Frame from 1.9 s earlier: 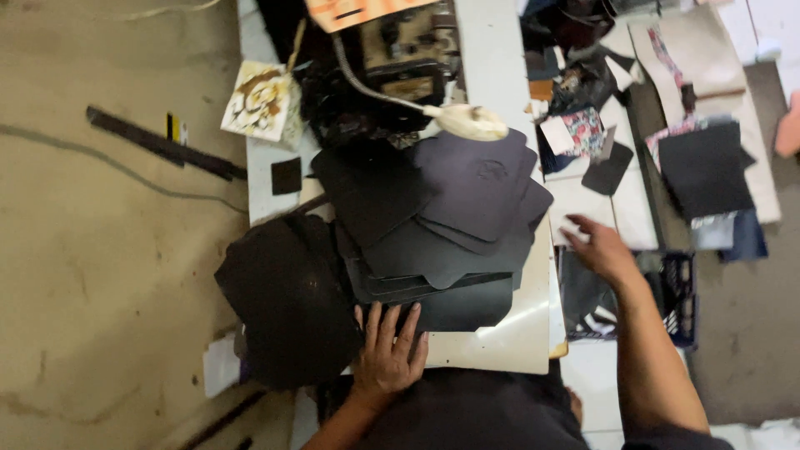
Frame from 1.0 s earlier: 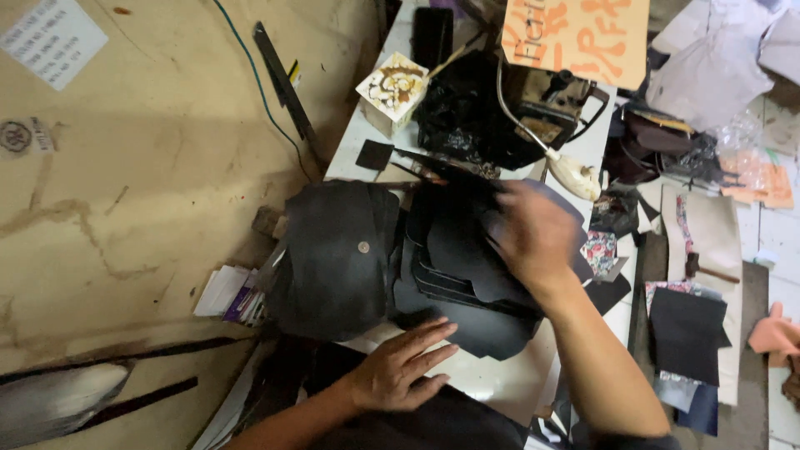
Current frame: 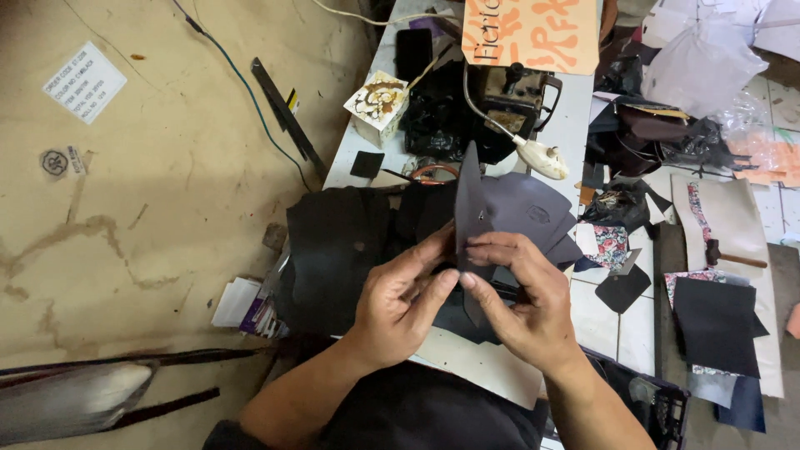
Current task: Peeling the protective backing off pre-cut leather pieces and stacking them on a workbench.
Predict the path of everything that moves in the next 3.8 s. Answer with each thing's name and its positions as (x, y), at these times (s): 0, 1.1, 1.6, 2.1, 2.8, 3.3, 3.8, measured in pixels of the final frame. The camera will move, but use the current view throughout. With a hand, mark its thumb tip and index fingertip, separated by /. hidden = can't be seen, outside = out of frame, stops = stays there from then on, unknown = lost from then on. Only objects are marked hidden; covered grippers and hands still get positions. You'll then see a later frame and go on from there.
dark leather piece with white strip: (466, 231) (442, 269) (449, 247) (469, 196) stops
dark leather piece with metal snap: (472, 231) (442, 269) (449, 247) (474, 196) stops
left hand: (453, 274)/(459, 226) (395, 242)/(400, 226) (397, 241)/(400, 220) (455, 234)/(470, 195) (499, 228)/(495, 210) (497, 227)/(500, 217) (485, 229)/(487, 220)
right hand: (464, 277)/(470, 252) (504, 226)/(508, 203) (520, 188)/(534, 163) (488, 224)/(489, 207) (511, 225)/(506, 224) (504, 227)/(502, 222) (500, 230)/(495, 224)

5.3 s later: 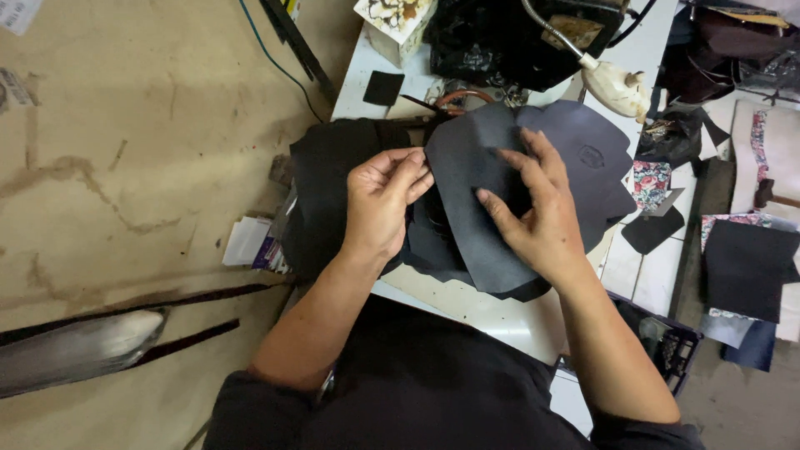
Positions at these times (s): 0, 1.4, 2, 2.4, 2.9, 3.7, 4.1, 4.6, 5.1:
dark leather piece with white strip: (481, 200) (493, 165) (494, 163) (496, 163) (496, 165) (494, 164) (501, 166) stops
dark leather piece with metal snap: (485, 200) (495, 165) (497, 164) (498, 163) (498, 165) (495, 164) (503, 166) stops
left hand: (422, 156)/(425, 148) (488, 234)/(482, 208) (461, 253)/(462, 244) (464, 256)/(469, 243) (460, 254)/(467, 244) (459, 254)/(463, 248) (459, 255)/(463, 247) (456, 256)/(460, 248) (461, 261)/(463, 258)
right hand: (484, 191)/(502, 154) (496, 242)/(492, 225) (469, 251)/(471, 245) (468, 255)/(466, 248) (470, 254)/(465, 249) (471, 250)/(466, 251) (471, 252)/(465, 249) stops

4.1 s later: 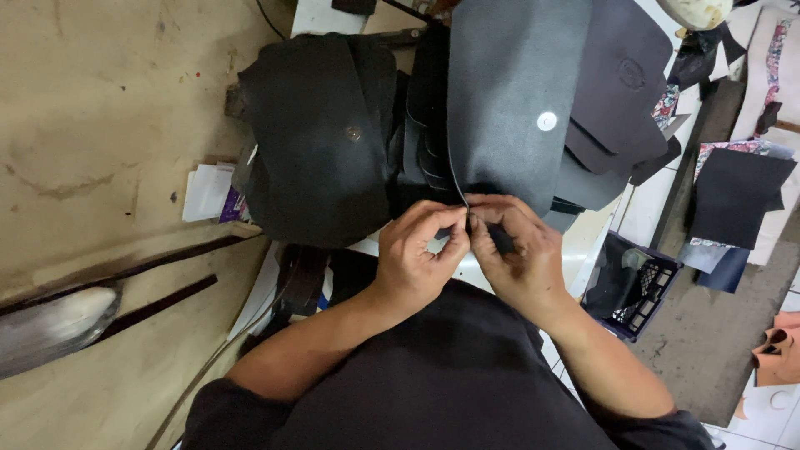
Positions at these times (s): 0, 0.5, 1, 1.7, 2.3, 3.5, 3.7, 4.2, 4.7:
dark leather piece with white strip: (515, 106) (514, 107) (516, 102) (504, 105) (511, 107) (507, 112) (513, 118) (540, 119) (558, 128)
dark leather piece with metal snap: (518, 106) (517, 107) (518, 102) (507, 105) (514, 107) (511, 112) (515, 118) (544, 120) (562, 129)
left hand: (458, 219)/(464, 210) (456, 221)/(459, 211) (461, 227)/(463, 223) (463, 227)/(462, 229) (458, 224)/(455, 219) (460, 222)/(458, 228) (478, 212)/(442, 228) (492, 217)/(472, 235) (506, 238)/(477, 261)
right hand: (474, 217)/(466, 213) (471, 218)/(467, 217) (472, 224)/(472, 212) (472, 226)/(465, 220) (468, 221)/(466, 223) (474, 221)/(474, 226) (473, 226)/(480, 235) (497, 238)/(484, 228) (508, 253)/(508, 257)

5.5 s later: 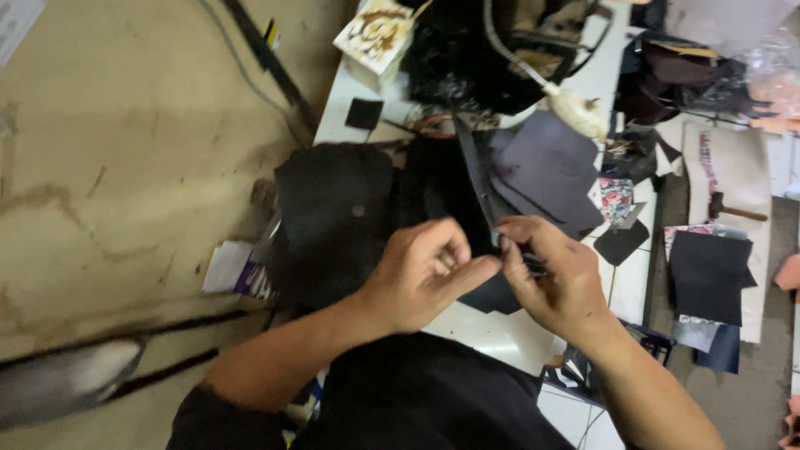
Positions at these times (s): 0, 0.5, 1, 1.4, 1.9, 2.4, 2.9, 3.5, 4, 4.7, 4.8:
dark leather piece with white strip: (475, 194) (466, 182) (549, 134) (431, 175) (450, 196) (425, 217) (456, 226) (407, 179) (462, 253) (437, 272) (443, 275)
dark leather piece with metal snap: (479, 194) (469, 182) (551, 134) (435, 175) (485, 210) (440, 225) (483, 191) (413, 172) (504, 194) (443, 206) (448, 205)
left hand: (489, 268)/(462, 267) (471, 260)/(463, 274) (411, 270)/(414, 284) (489, 277)/(453, 296) (444, 278)/(398, 291) (447, 272)/(408, 295) (415, 288)/(397, 315) (424, 274)/(430, 281) (427, 291)/(442, 281) (410, 229)/(430, 225) (400, 238)/(385, 249)
right hand: (507, 242)/(500, 236) (467, 262)/(488, 280) (580, 237)/(567, 250) (488, 274)/(505, 283) (536, 236)/(556, 251) (470, 259)/(483, 267) (536, 222)/(537, 219) (474, 255)/(472, 201) (577, 185)/(562, 181) (484, 262)/(449, 252) (497, 267)/(467, 231)

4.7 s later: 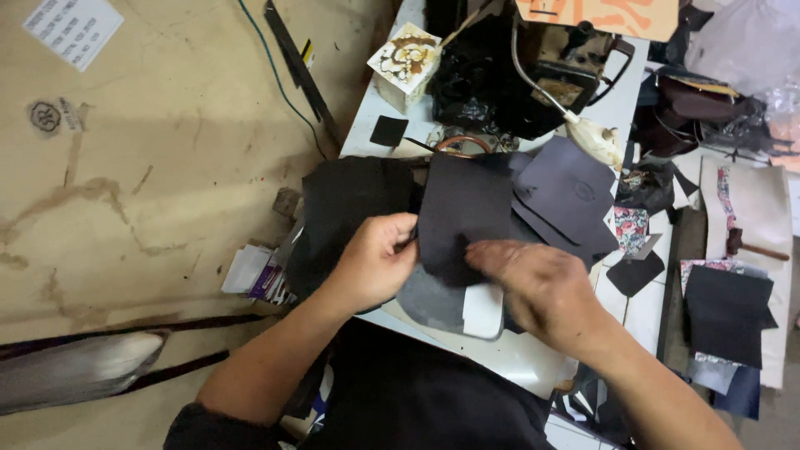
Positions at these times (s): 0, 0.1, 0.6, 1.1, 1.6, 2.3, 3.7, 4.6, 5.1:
dark leather piece with white strip: (456, 281) (461, 285) (452, 291) (457, 284) (437, 248) (492, 324) (399, 322) (382, 230) (392, 251)
dark leather piece with metal snap: (465, 219) (470, 218) (528, 245) (505, 252) (447, 213) (573, 209) (486, 228) (527, 228) (531, 245)
left hand: (432, 239)/(450, 237) (420, 248)/(406, 257) (424, 267)/(397, 286) (449, 279)/(430, 293) (410, 226)/(425, 192) (471, 352)/(463, 341) (411, 361)/(442, 289) (459, 286)/(460, 312) (397, 341)/(395, 355)
right hand: (504, 272)/(471, 261) (514, 280)/(488, 243) (570, 207)/(578, 215) (487, 243)/(497, 240) (498, 269)/(505, 227) (591, 181)/(597, 186) (489, 255)/(490, 260) (512, 233)/(523, 258) (563, 267)/(574, 258)

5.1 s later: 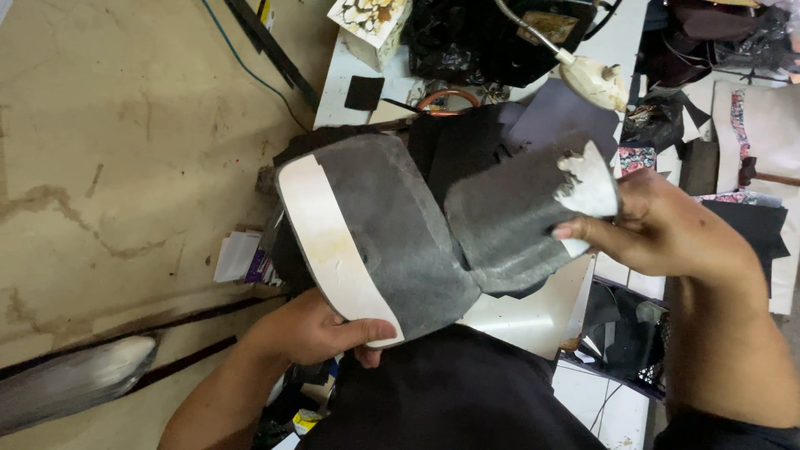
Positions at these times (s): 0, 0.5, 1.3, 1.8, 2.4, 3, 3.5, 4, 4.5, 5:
dark leather piece with white strip: (375, 238) (255, 279) (155, 277) (371, 284) (793, 277) (629, 194) hidden hidden hidden hidden
dark leather piece with metal snap: (528, 215) (690, 177) (334, 198) (324, 211) stops
purple-gray leather piece with embossed logo: (560, 119) (560, 119) (560, 119) (560, 119) (560, 119) (560, 119) (561, 140) (646, 137) (591, 273) (505, 206)
left hand: (389, 332)/(390, 345) (287, 362)/(292, 366) (243, 363)/(243, 349) (347, 361)/(361, 342) (325, 203)/(280, 161) (321, 178)/(297, 142) (379, 194)/(361, 155) (454, 225)/(455, 182) (562, 274)/(575, 235) (461, 203)/(466, 176)
right hand: (563, 240)/(575, 229) (693, 211)/(672, 197) (340, 255)/(346, 259) (436, 266)/(394, 186) outside (632, 250)/(628, 232) (559, 201)/(584, 148) (702, 162)/(707, 146) (732, 200)/(718, 241) (557, 210)/(560, 175)

